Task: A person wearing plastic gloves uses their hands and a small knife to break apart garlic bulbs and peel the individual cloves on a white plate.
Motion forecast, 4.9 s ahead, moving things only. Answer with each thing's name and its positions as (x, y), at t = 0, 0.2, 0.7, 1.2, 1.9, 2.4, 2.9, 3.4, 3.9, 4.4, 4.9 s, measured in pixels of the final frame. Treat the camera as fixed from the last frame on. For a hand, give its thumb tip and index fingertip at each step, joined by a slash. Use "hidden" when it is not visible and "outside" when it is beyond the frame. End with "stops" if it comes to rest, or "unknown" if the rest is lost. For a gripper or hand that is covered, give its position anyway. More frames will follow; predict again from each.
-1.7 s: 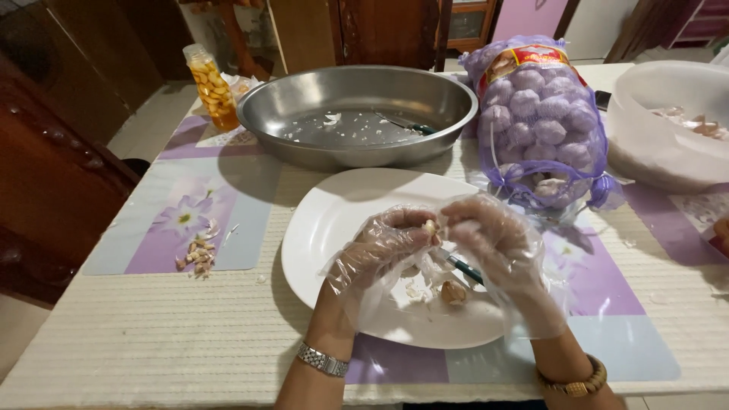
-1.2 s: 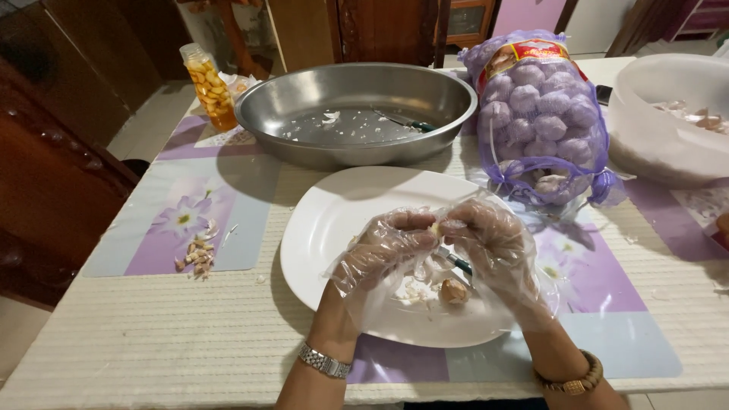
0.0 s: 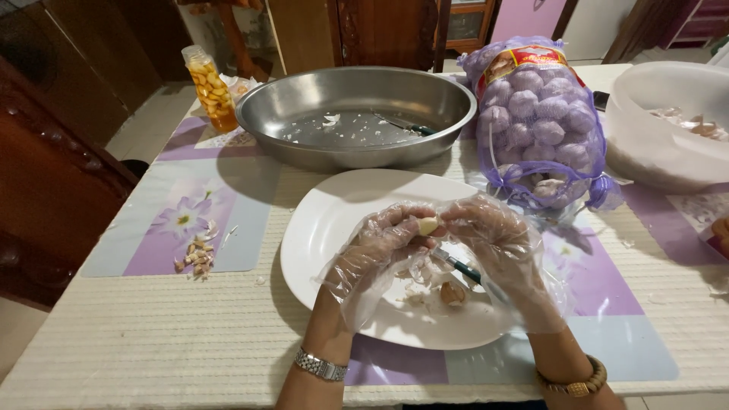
left hand: (420, 223)/(432, 213) (426, 226)/(433, 216) (437, 239)/(442, 216) (423, 231)/(429, 210) (430, 233)/(425, 215) (430, 224)/(420, 224) (433, 222)/(420, 223) (427, 221)/(417, 223) (434, 232)/(434, 207) (437, 234)/(439, 213) (435, 235)/(427, 222)
right hand: (464, 232)/(451, 213) (452, 233)/(441, 219) (446, 229)/(444, 227) (449, 238)/(438, 233) (451, 243)/(439, 229) (443, 240)/(437, 234) (432, 244)/(436, 239) (445, 228)/(432, 222) (444, 233)/(439, 221) (443, 236)/(444, 234) (442, 233)/(434, 234)

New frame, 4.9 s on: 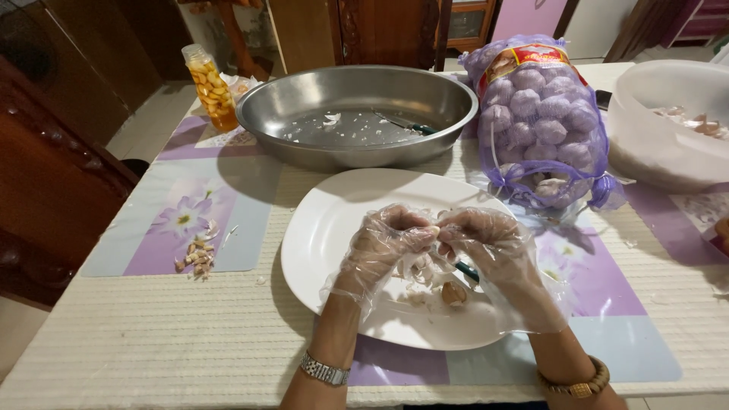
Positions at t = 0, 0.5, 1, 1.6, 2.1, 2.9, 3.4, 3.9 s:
right hand: (443, 234)/(436, 234) (437, 239)/(437, 231) (440, 243)/(437, 237) (442, 243)/(438, 235) (435, 243)/(442, 239) (452, 240)/(438, 230) (458, 229)/(448, 223) (448, 235)/(441, 228)

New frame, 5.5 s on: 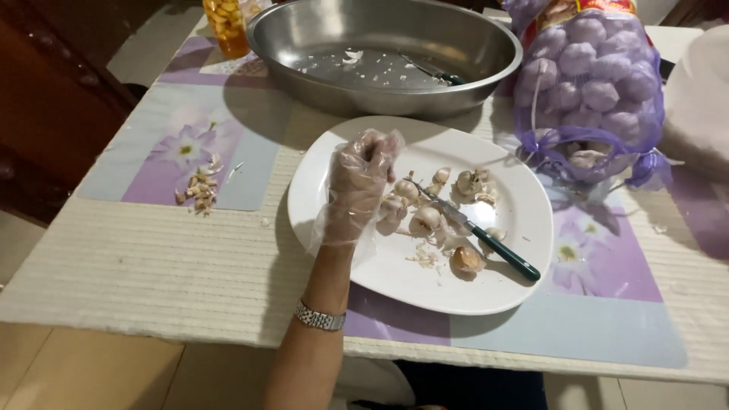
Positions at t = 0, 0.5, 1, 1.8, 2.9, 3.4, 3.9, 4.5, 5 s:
garlic bulb: (427, 220) (430, 219) (435, 185) (433, 175) (431, 192) (432, 195) (436, 191) (445, 198) (427, 218)
left hand: (389, 145)/(396, 152) (390, 222)/(429, 200) (446, 189)/(448, 173) (430, 176)/(432, 164) (397, 226)/(417, 182) (385, 232)/(410, 184) (385, 216)/(426, 181) (445, 214)/(444, 195) (432, 179)/(447, 183)

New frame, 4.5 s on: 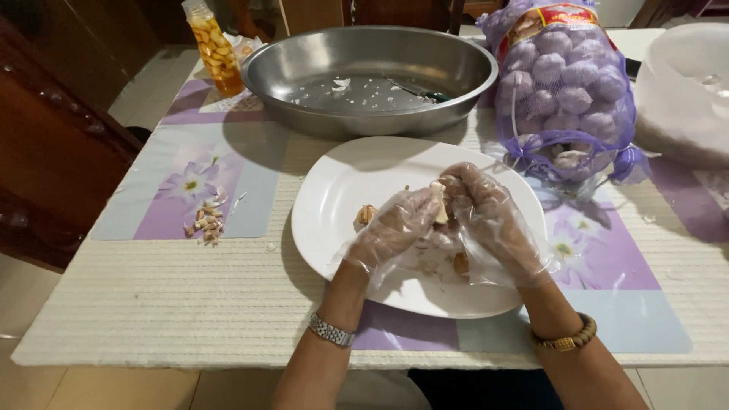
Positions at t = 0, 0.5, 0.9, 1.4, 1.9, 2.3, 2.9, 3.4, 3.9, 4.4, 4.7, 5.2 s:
small green-handled knife: (473, 236) (473, 236) (466, 230) (462, 181) (448, 188) (445, 187) (447, 184) (452, 193) (444, 192) (465, 186) (469, 186) (495, 180)
garlic bulb: (440, 205) (424, 225) (411, 241) stops
large garlic clove: (436, 194) (431, 195) (425, 187) (418, 181) (417, 177) (421, 179) (429, 182) (424, 189) (431, 189) (434, 188) (428, 190) (439, 194)
left hand: (441, 219)/(438, 203) (425, 188)/(439, 191) (399, 186)/(408, 175) (413, 180)/(414, 180) (408, 177)/(412, 177) (418, 174)/(419, 184) (420, 177)/(421, 183) (417, 178)/(419, 176) (426, 191)/(424, 170) (438, 198)/(433, 170) (425, 194)/(428, 168) (438, 206)/(449, 172)
right hand: (452, 190)/(436, 183) (482, 167)/(464, 166) (469, 194)/(450, 182) (469, 199)/(452, 175) (458, 178)/(444, 162) (445, 194)/(437, 171) (450, 194)/(440, 173) (463, 200)/(436, 178) (457, 201)/(430, 183) (474, 191)/(448, 168) (476, 187)/(453, 158) (496, 179)/(485, 142)

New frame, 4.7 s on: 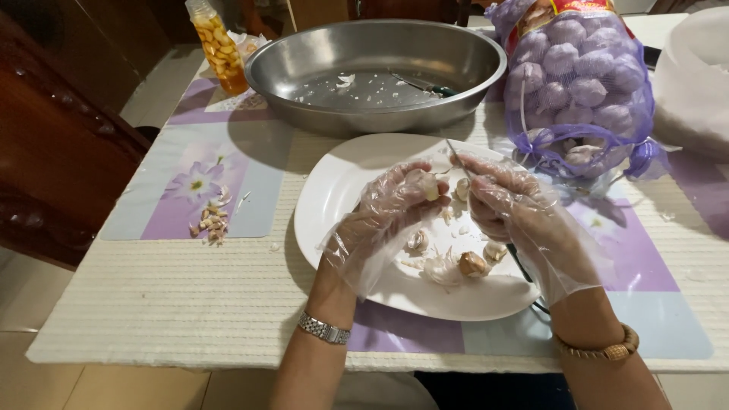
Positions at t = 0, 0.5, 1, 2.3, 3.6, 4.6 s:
small green-handled knife: (474, 184) (501, 178) (456, 196) (460, 203) (469, 186) (459, 180)
left hand: (427, 194)/(431, 167) (440, 205)/(453, 170) (432, 190)/(440, 178) (413, 201)/(431, 173) (430, 196)/(437, 165) (434, 196)/(433, 165)
right hand: (481, 185)/(457, 155) (502, 178)/(491, 139) (460, 214)/(434, 176) (472, 220)/(448, 170) (481, 197)/(454, 160) (466, 199)/(453, 166)

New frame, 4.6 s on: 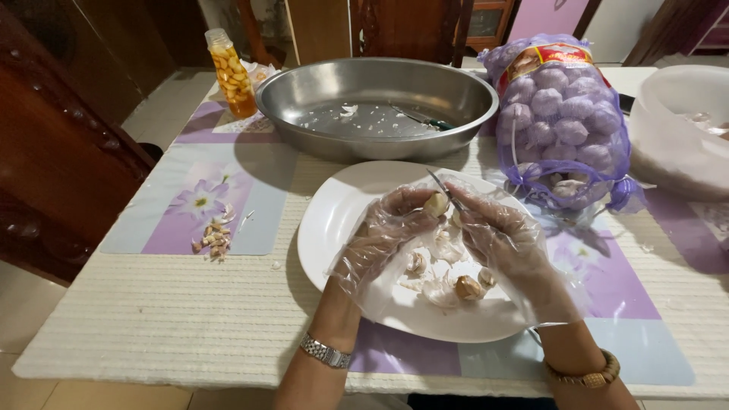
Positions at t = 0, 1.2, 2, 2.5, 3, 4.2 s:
small green-handled knife: (458, 206) (453, 220) (461, 214) (449, 218) (449, 216) (486, 238)
large garlic clove: (436, 205) (427, 204) (426, 202) (422, 201) (424, 203) (437, 222)
left hand: (435, 220)/(434, 192) (425, 199)/(420, 186) (422, 195)/(425, 182) (424, 197)/(423, 185) (429, 193)/(426, 185) (440, 219)/(445, 204)
right hand: (465, 224)/(452, 193) (464, 234)/(445, 196) (471, 223)/(449, 191) (456, 232)/(437, 203) (461, 228)/(443, 198) (475, 227)/(463, 205)

